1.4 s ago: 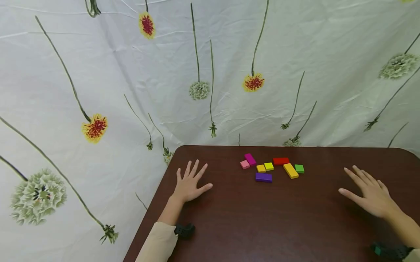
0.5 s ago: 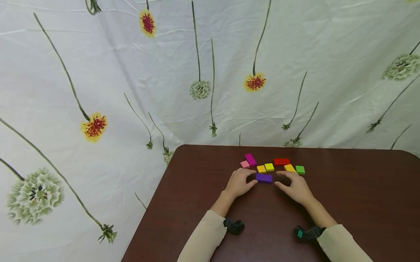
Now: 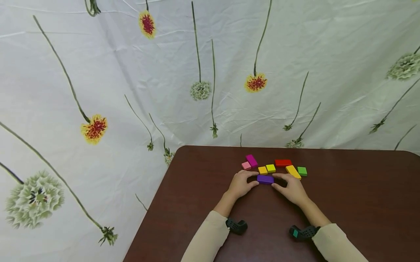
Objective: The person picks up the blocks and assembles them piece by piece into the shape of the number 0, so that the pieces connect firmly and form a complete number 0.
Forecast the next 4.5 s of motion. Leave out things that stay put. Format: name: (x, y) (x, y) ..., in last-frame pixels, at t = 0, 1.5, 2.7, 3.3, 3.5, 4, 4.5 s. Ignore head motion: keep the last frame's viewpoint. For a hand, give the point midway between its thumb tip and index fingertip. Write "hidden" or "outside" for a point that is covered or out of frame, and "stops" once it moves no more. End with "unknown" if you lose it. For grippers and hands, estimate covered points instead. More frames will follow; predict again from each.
purple rectangular block: (265, 179) (269, 207) (270, 222) stops
left hand: (250, 177) (253, 205) (254, 221) stops
right hand: (264, 179) (268, 207) (269, 222) (270, 217) (271, 207) (284, 178) (292, 168)

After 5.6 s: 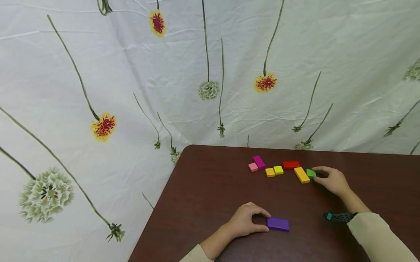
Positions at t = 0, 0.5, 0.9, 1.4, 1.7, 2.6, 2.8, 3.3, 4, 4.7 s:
green square block: (311, 173) (315, 176) (316, 185) (307, 200) (303, 206) (293, 216) stops
right hand: (304, 173) (309, 177) (309, 186) (300, 201) (296, 207) (286, 218) stops

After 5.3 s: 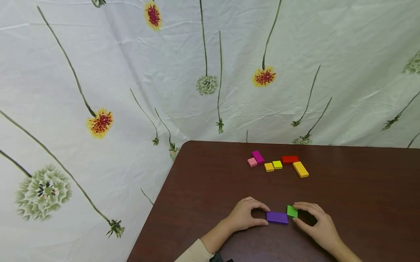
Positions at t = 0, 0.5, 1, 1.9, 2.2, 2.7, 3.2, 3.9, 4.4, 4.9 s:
pink square block: (252, 162) (252, 162) (252, 162) (252, 162) (252, 162) (252, 161) (255, 179) (261, 204) stops
left hand: (261, 217) (261, 217) (261, 217) (241, 166) (243, 160) (243, 161) (246, 179) (251, 204) (252, 208) (255, 207)

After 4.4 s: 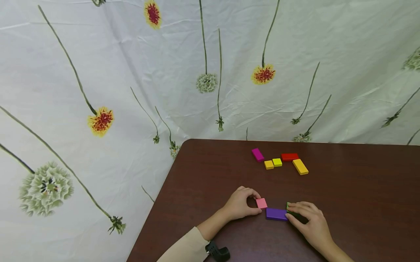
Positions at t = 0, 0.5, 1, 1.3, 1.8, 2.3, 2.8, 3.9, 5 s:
orange-yellow rectangular block: (301, 167) (301, 167) (301, 167) (301, 167) (301, 167) (301, 167) (300, 167) (301, 171) (290, 190)
left hand: (252, 205) (255, 205) (261, 208) stops
right hand: (277, 213) (277, 213) (277, 213) (277, 213) (278, 213) (288, 189) (293, 163) (292, 172) (283, 190)

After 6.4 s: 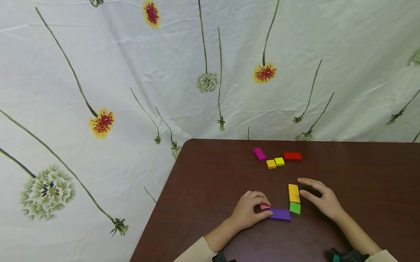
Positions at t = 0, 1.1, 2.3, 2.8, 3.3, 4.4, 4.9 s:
magenta rectangular block: (260, 154) (260, 154) (260, 153) (257, 160) (260, 178) (263, 186) (262, 188)
left hand: (263, 210) (263, 209) (251, 152) (249, 159) (251, 177) (253, 184) (253, 186)
right hand: (289, 186) (283, 201) stops

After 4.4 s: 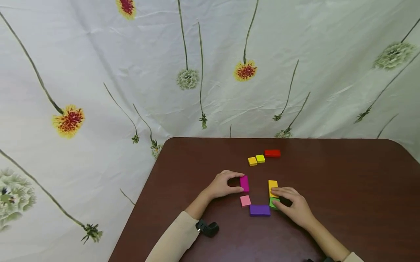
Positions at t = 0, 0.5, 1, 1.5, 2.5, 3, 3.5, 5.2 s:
bright yellow square block: (261, 159) (261, 159) (261, 159) (261, 159) (261, 159) (261, 158) (260, 158) (270, 175)
left hand: (235, 182) (235, 184) (235, 185) (236, 187) (238, 193) stops
right hand: (263, 197) (263, 197) (263, 196) (263, 197) (264, 177) (254, 157) (251, 158) (263, 174)

